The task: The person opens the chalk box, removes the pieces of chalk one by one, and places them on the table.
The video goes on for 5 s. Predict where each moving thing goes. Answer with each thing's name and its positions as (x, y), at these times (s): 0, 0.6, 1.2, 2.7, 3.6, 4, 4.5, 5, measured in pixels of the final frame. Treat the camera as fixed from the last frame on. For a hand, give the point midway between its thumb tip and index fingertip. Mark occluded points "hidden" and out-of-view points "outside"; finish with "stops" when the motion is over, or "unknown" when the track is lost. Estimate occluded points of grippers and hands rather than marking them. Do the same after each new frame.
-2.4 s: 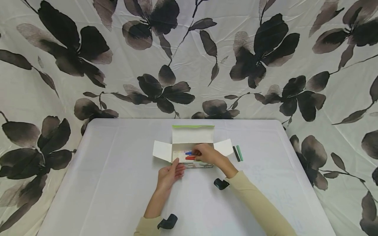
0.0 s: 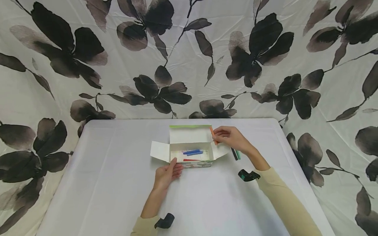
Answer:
orange chalk stick: (213, 135) (230, 132) (241, 141) (240, 152) stops
right hand: (207, 135) (224, 133) (235, 141) (235, 136) (210, 132) (199, 140) (189, 150) (184, 156)

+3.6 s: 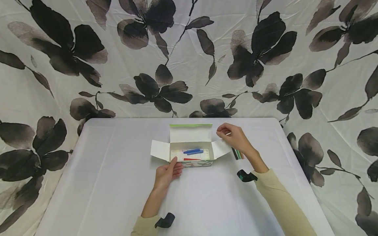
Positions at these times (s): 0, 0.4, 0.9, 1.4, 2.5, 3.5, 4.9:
red chalk stick: (191, 159) (191, 159) (191, 159) (191, 159) (190, 160) (203, 145) (239, 136)
right hand: (211, 132) (200, 139) (190, 150) (185, 156) (185, 159) (196, 145) (231, 134)

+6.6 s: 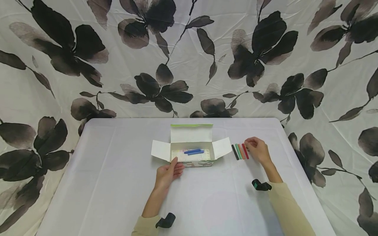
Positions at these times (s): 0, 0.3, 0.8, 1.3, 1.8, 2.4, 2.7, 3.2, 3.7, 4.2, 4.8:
pale yellow chalk stick: hidden hidden hidden hidden hidden hidden hidden hidden hidden (195, 152) (208, 141)
right hand: (239, 141) (236, 135) (227, 128) (212, 130) (198, 140) (187, 154) (186, 157) (187, 160) (186, 160) (188, 152) (199, 138)

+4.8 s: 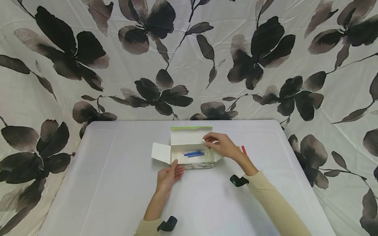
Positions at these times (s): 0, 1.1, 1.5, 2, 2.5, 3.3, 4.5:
pale yellow chalk stick: (207, 144) (241, 139) (248, 145) (253, 152) stops
right hand: (198, 142) (235, 133) (243, 139) (245, 146) (245, 145) (235, 132) (191, 150)

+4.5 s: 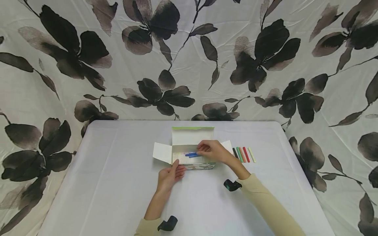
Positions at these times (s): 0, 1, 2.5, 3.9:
red chalk stick: hidden hidden (209, 148) (241, 157)
right hand: (192, 151) (189, 162) (201, 144) (235, 151)

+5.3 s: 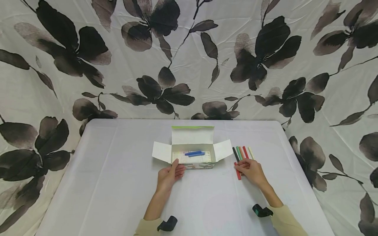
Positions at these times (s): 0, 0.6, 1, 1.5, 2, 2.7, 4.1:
right hand: (231, 165) (235, 153) (234, 141) (220, 135) (201, 140) (190, 152) (187, 158)

